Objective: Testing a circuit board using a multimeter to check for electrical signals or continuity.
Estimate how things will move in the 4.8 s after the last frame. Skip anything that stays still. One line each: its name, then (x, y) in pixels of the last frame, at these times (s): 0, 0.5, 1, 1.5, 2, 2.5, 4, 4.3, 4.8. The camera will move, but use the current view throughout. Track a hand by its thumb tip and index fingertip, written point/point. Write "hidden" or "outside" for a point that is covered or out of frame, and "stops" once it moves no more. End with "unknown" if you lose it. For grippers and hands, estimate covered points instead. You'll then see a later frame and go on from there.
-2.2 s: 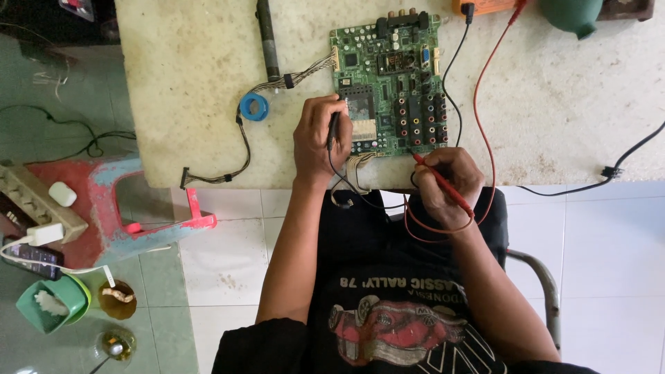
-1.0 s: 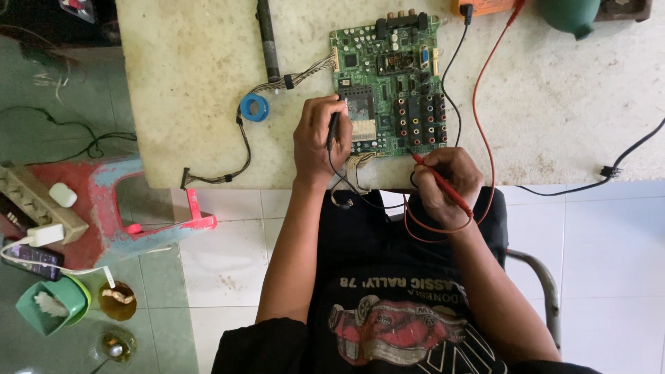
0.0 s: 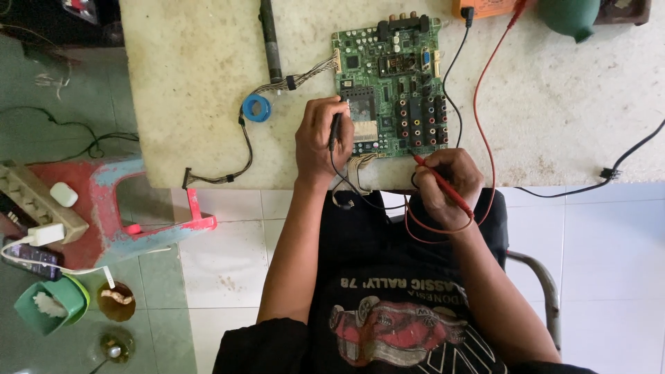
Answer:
red multimeter probe: (444, 184) (443, 183) (422, 199) (392, 191) stops
right hand: (422, 165)/(428, 163) (424, 164)/(430, 163) (407, 178)/(412, 180) (384, 174)/(387, 174) stops

